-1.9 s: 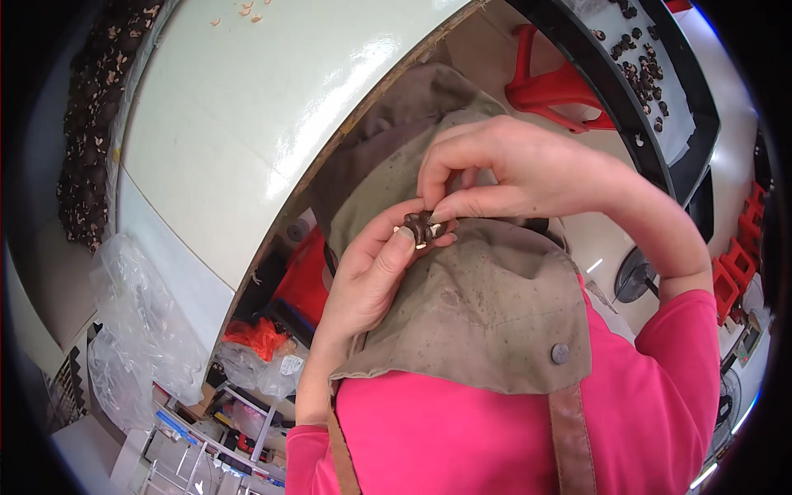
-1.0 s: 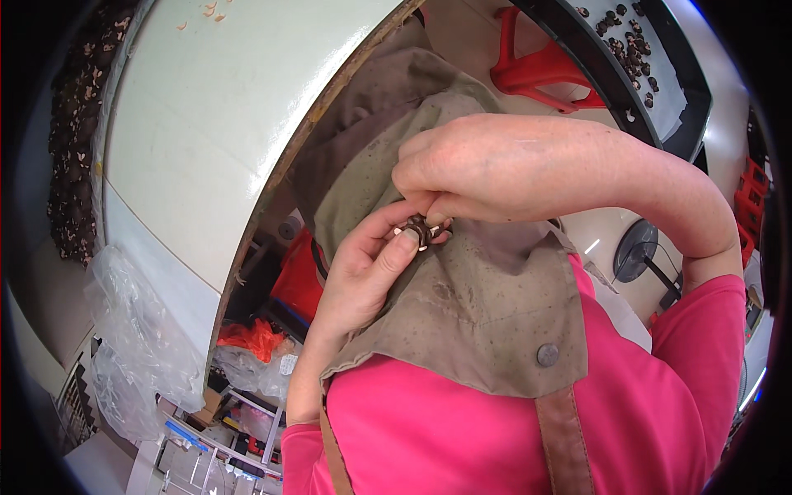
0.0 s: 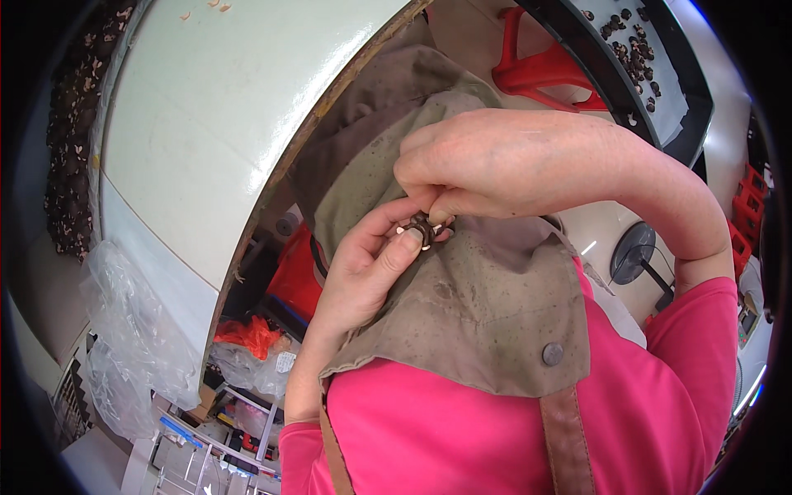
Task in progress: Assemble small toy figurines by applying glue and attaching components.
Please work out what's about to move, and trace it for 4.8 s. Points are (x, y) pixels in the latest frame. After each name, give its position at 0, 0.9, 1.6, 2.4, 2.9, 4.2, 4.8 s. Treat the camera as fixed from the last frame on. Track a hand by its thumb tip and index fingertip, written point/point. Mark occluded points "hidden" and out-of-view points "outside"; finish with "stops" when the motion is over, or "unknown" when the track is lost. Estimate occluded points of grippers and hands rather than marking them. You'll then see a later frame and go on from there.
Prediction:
small brown toy figurine: (423, 229) (421, 229) (420, 230) (421, 228) (396, 212) (561, 19) (611, 45)
right hand: (452, 216)/(456, 193) (452, 213)/(457, 193) (451, 214)/(456, 191) (452, 214)/(454, 191) (429, 194)/(419, 186) (568, 38)/(559, 18) (619, 53)/(615, 47)

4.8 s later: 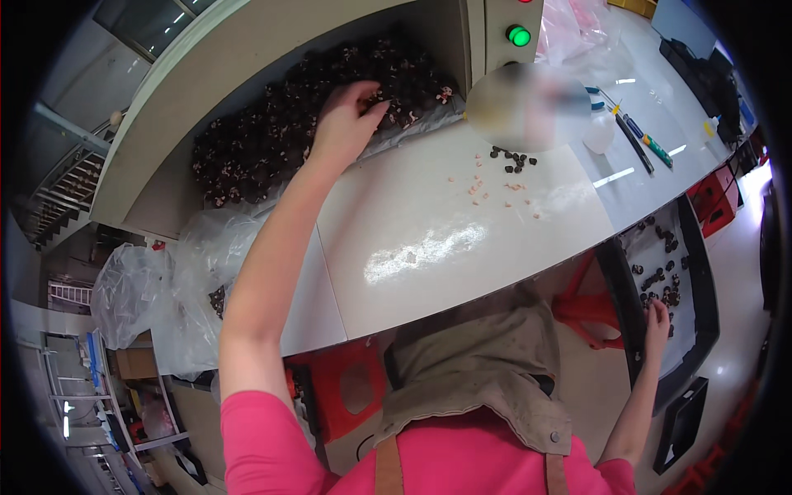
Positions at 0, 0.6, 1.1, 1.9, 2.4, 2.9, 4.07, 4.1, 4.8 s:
small brown toy figurine: (368, 104) (442, 226) (504, 354) (495, 347) (490, 344) (489, 348) (500, 348) (499, 348) (489, 343)
left hand: (382, 108)/(375, 92) (417, 141)/(421, 139) (493, 346)/(508, 334) (482, 336)/(497, 328) (472, 322)/(495, 319) (471, 325)/(498, 322) (480, 332)/(498, 339) (480, 332)/(498, 339) (479, 336)/(497, 328)
right hand: (651, 306)/(651, 301) (718, 426)/(657, 454) unknown

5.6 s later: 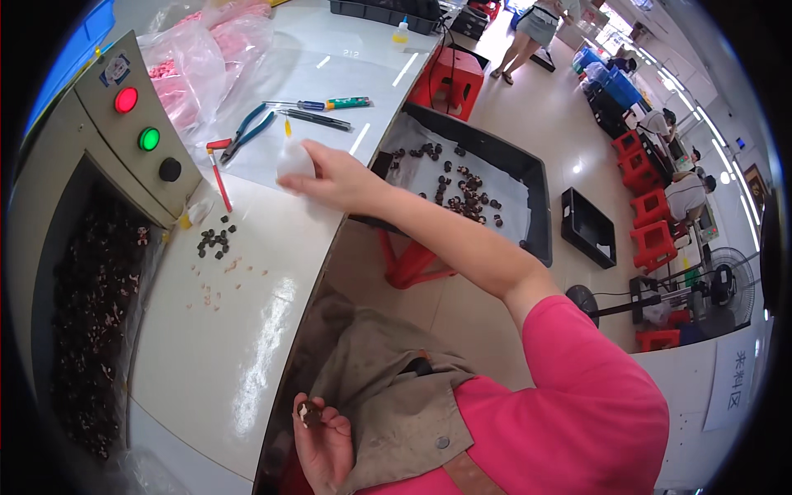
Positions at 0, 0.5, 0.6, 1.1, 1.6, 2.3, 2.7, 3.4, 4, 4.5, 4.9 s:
small brown toy figurine: (309, 413) (312, 405) (320, 402) (315, 404) hidden hidden hidden (318, 404) stops
white glue bottle with yellow nozzle: (295, 162) (358, 322) (355, 345) (335, 378) (336, 379) (341, 368) (344, 362) (348, 371) (350, 369) (351, 368) (353, 361)
left hand: (291, 420)/(294, 394) (299, 421)/(304, 392) (303, 413)/(311, 387) (297, 416)/(307, 393) unknown
right hand: (284, 185)/(294, 166) (377, 349)/(360, 301) (390, 371)/(372, 317) (371, 390)/(362, 350) (374, 398)/(358, 348) unknown

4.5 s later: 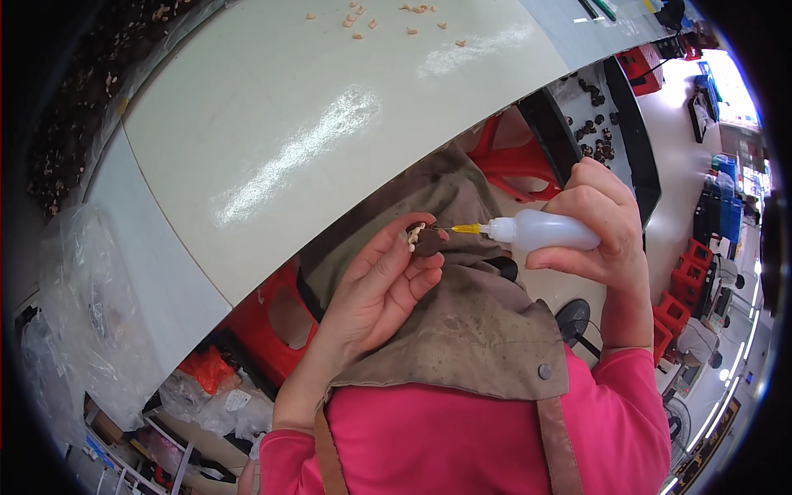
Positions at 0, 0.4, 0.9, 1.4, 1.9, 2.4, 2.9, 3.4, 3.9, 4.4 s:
small brown toy figurine: (422, 240) (421, 239) (423, 237) (424, 239) (424, 239) (424, 240) (362, 260) (297, 120) (297, 115) (288, 109)
white glue bottle with yellow nozzle: (546, 230) (551, 223) (550, 225) (545, 228) (544, 229) (608, 170) outside outside stops
right hand: (525, 265)/(558, 216) (529, 265)/(558, 211) (530, 264)/(560, 212) (525, 261)/(558, 214) (525, 262)/(559, 216) (600, 197)/(591, 149) outside outside (439, 6)/outside (411, 14)/(413, 1)

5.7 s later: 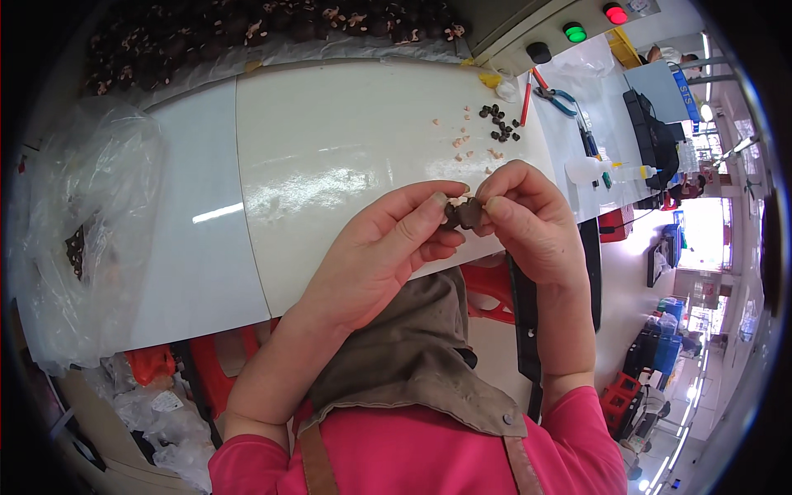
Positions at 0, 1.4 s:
right hand: (493, 207)/(488, 197) (510, 205)/(494, 199)

